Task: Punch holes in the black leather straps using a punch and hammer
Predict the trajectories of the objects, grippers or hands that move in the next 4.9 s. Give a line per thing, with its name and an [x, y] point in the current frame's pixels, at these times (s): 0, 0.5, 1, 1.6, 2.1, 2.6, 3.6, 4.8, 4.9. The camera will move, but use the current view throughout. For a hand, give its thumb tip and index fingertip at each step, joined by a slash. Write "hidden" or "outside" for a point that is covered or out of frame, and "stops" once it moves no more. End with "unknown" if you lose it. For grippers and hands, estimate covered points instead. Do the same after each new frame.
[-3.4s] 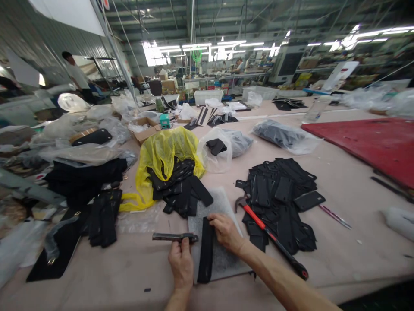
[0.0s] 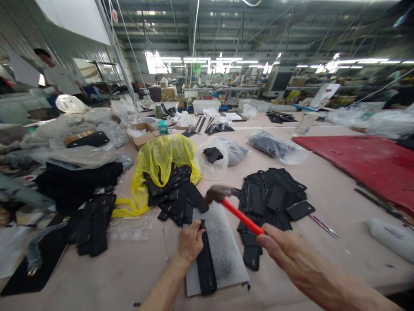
metal hole punch: [202, 225] [202, 221] [200, 224] [198, 222] [181, 216] [187, 230] [196, 233] [203, 239] [202, 235]
red-handled claw hammer: [252, 226] [262, 225] [262, 238] [262, 238] [262, 238] [262, 238] [262, 238] [254, 239] [252, 239]
black leather strap: [206, 263] [206, 263] [206, 263] [206, 263] [202, 248] [199, 227] stops
left hand: [200, 227]/[203, 226] [200, 227]/[203, 227] [200, 225]/[204, 224] [199, 224]/[203, 223] [189, 223]/[190, 222] [195, 235]/[199, 233] [200, 239]/[204, 235] [199, 241]/[203, 242] [199, 240]/[203, 241]
right hand: [270, 242]/[261, 240] [263, 229]/[267, 240] [214, 290]/[209, 253] [207, 281]/[204, 242] [203, 275]/[202, 234] [206, 249]/[204, 224] [231, 235]/[229, 223] unknown

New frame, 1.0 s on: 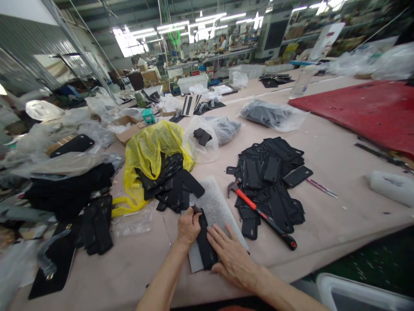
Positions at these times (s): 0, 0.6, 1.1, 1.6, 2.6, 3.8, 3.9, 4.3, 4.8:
metal hole punch: [196, 211] [193, 209] [174, 207] [184, 219] [193, 220] [200, 224] [198, 221] stops
red-handled claw hammer: [259, 213] [259, 213] [259, 213] [259, 213] [259, 213] [241, 221] [237, 222] [257, 206] [260, 215]
black leather strap: [204, 240] [204, 240] [201, 232] [196, 213] stops
left hand: [196, 212]/[200, 210] [195, 211]/[198, 209] [184, 212]/[185, 211] [191, 222]/[195, 219] [197, 225]/[201, 220] [196, 226]/[200, 227] [196, 226]/[200, 226] [196, 226]/[200, 223] [196, 225]/[201, 220]
right hand: [215, 267]/[206, 236] [207, 262]/[200, 227] [202, 257]/[198, 220] [204, 233]/[200, 210] [227, 216]/[224, 205] unknown

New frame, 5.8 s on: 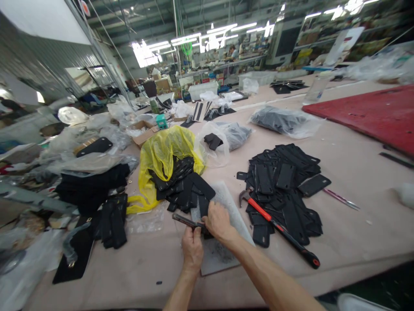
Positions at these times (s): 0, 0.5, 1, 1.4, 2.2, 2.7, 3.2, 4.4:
metal hole punch: [188, 222] [186, 232] [192, 227] [193, 226] [181, 234] [187, 205] [195, 206] [204, 207]
red-handled claw hammer: [275, 225] [275, 225] [275, 225] [275, 225] [275, 225] [275, 225] [275, 225] [267, 191]
black leather strap: [205, 214] [223, 226] hidden hidden hidden hidden hidden hidden
black leather strap: [203, 187] [203, 187] [203, 187] [206, 186] [212, 239] [207, 228] [210, 227] [212, 236]
left hand: [198, 227]/[200, 223] [194, 234]/[199, 233] [200, 229]/[204, 227] [200, 229]/[205, 227] [189, 233]/[193, 233] [195, 209]/[198, 207] [202, 209]/[205, 206] [204, 210]/[207, 208]
right hand: [206, 217]/[211, 209] [228, 224]/[229, 225] [214, 198]/[217, 189] [220, 192]/[216, 191] [204, 221]/[194, 211] [212, 249]/[208, 227] [214, 247]/[210, 225] [270, 207]/[266, 213]

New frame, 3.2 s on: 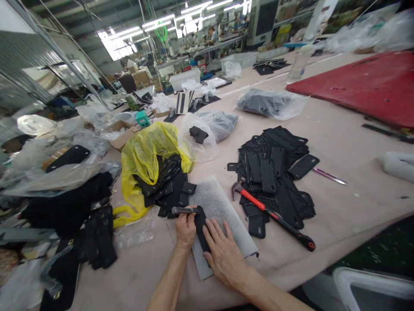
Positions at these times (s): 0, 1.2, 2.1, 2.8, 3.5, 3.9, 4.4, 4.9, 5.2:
metal hole punch: [185, 210] [195, 208] [196, 208] [194, 209] [187, 205] [159, 201] [189, 242] [189, 249] [191, 251]
red-handled claw hammer: [269, 212] [257, 185] [232, 218] [261, 206] stops
black leather strap: [202, 230] [205, 241] [205, 241] [205, 241] [205, 241] [199, 235] [201, 234] [198, 227] [198, 227]
left hand: [192, 211]/[195, 208] [195, 212]/[198, 209] [195, 212]/[197, 211] [195, 211]/[198, 208] [191, 209]/[194, 206] [170, 200]/[175, 199] [197, 243]/[201, 235] [198, 249]/[202, 241] [200, 250]/[203, 241]
right hand: [209, 250]/[202, 228] [261, 203]/[258, 210] [235, 224]/[242, 226] [221, 255]/[212, 227] [209, 256]/[204, 232] [203, 253]/[197, 227] [220, 261]/[208, 233] [215, 254]/[206, 233] [216, 254]/[206, 233]

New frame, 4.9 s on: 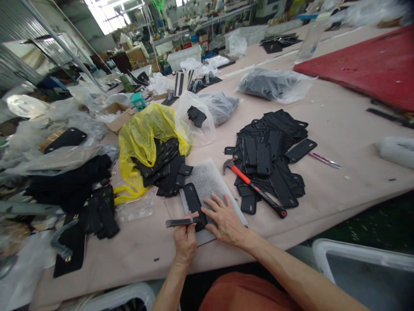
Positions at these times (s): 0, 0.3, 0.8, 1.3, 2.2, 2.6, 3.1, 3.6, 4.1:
metal hole punch: [184, 222] [186, 223] [192, 222] [194, 219] [199, 216] [200, 219] [197, 217] [175, 214] [171, 219]
red-handled claw hammer: [254, 186] [254, 186] [254, 186] [250, 182] [241, 232] [250, 207] [255, 192] [259, 196] [259, 196]
left hand: [193, 222]/[196, 216] [194, 222]/[198, 215] [196, 222]/[201, 216] [197, 223]/[201, 217] [198, 224]/[201, 224] [198, 224]/[202, 223] [196, 224]/[200, 217] [184, 216]/[188, 211] [181, 222]/[184, 219]
right hand: [208, 226]/[200, 209] [208, 226]/[201, 209] [209, 225]/[202, 209] [254, 186]/[255, 187] [257, 247]/[261, 249] unknown

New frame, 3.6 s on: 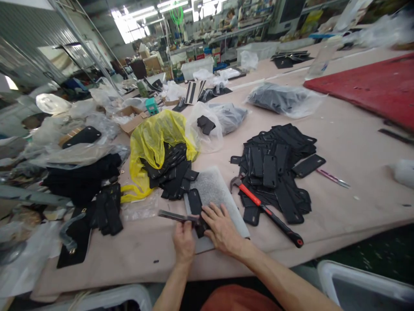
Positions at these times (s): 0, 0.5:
left hand: [187, 221]/[191, 216] [185, 226]/[187, 224]
right hand: [208, 232]/[200, 215] [197, 234]/[198, 212]

